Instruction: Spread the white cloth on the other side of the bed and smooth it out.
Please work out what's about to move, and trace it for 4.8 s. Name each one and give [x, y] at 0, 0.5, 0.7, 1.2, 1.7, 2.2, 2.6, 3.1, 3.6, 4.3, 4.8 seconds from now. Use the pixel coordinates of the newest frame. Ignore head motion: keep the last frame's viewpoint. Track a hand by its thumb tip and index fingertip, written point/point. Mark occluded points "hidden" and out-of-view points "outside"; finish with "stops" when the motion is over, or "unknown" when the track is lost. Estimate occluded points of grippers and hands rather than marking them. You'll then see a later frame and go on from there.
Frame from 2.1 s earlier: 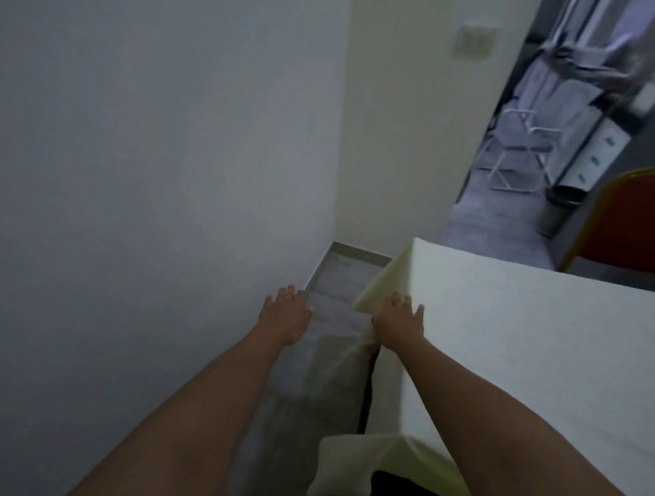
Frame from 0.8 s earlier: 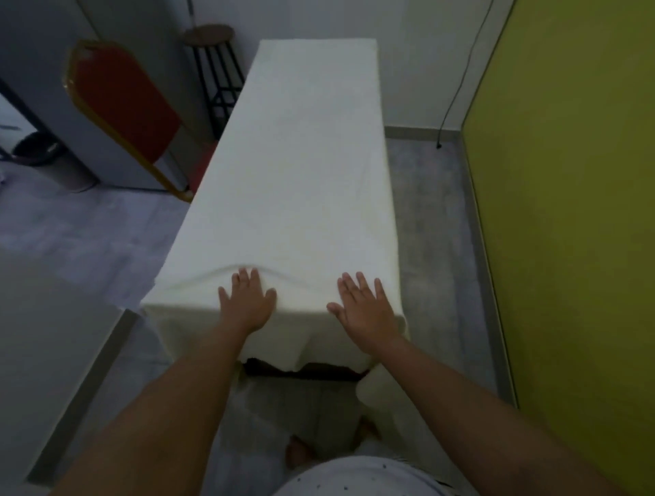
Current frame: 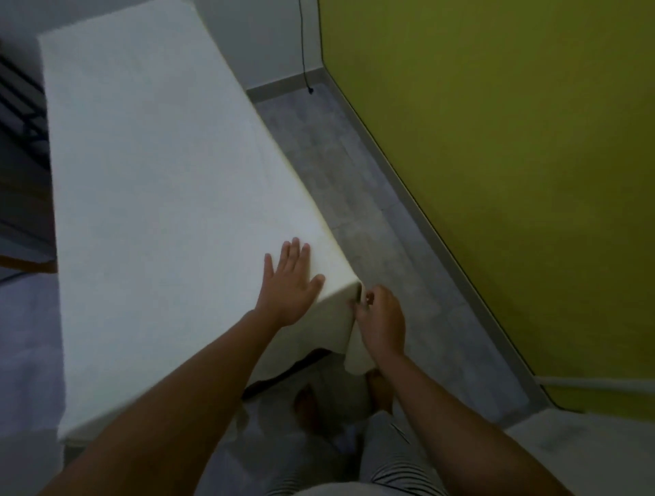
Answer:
white cloth: [169, 199] [156, 207] [153, 217] [152, 219] [148, 218] [128, 234] [111, 233] [75, 251] [94, 249] [104, 237] [123, 226]
left hand: [319, 271]/[304, 242] [348, 267]/[345, 243] [341, 277]/[337, 250] [341, 275]/[336, 248] [132, 387]/[110, 370] [63, 450]/[72, 455] [76, 435]/[90, 417] [100, 473]/[102, 485] [105, 486]/[102, 492] [85, 464]/[107, 466] [159, 417]/[170, 424]
right hand: [355, 300]/[362, 300] [359, 333]/[359, 336] [356, 306]/[370, 306] [356, 322]/[358, 331] [239, 330]/[237, 316] [123, 388]/[120, 365] [92, 394]/[103, 373] [91, 394]/[101, 375] [98, 397]/[103, 373] [111, 391]/[102, 374] [101, 399]/[97, 376]

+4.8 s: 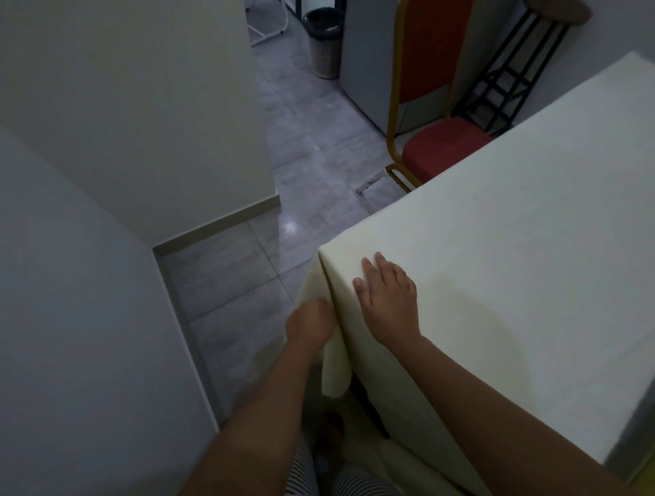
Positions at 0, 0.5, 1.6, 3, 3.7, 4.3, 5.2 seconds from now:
white cloth: [532, 251] [556, 254] [520, 195] [565, 183] [579, 195] [586, 159] [555, 171]
left hand: [332, 308]/[325, 315] [280, 257]/[277, 266] [403, 197]/[417, 190] [468, 217]/[498, 218] [557, 174]/[578, 196] [584, 120]/[600, 119] [460, 179]/[475, 210]
right hand: [361, 279]/[367, 258] [363, 247]/[368, 232] [390, 241]/[411, 246] [435, 247]/[458, 272] [537, 191]/[551, 225] [538, 120]/[553, 147] [390, 213]/[380, 241]

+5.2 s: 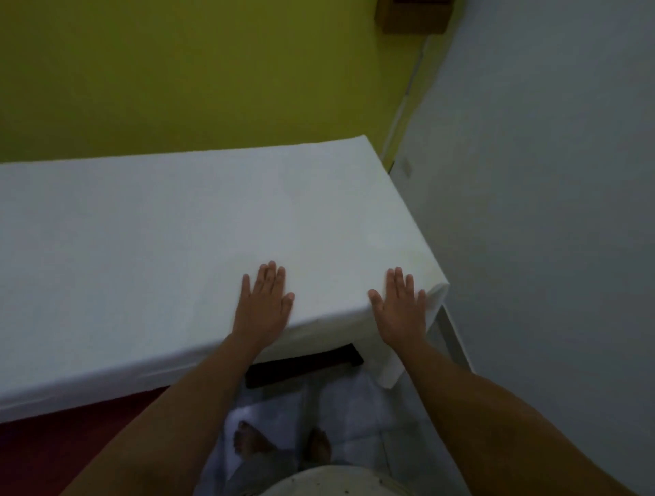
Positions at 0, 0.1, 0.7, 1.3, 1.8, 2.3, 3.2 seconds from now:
white cloth: [174, 261] [166, 263] [114, 266] [129, 253] [41, 254] [14, 257] [103, 275]
left hand: [289, 293]/[277, 274] [316, 305]/[305, 291] [238, 285]/[229, 263] outside outside outside [4, 342]/outside
right hand: [374, 291]/[392, 271] [394, 304]/[410, 284] [346, 267]/[367, 251] [119, 236]/[147, 216] outside outside [156, 298]/[182, 268]

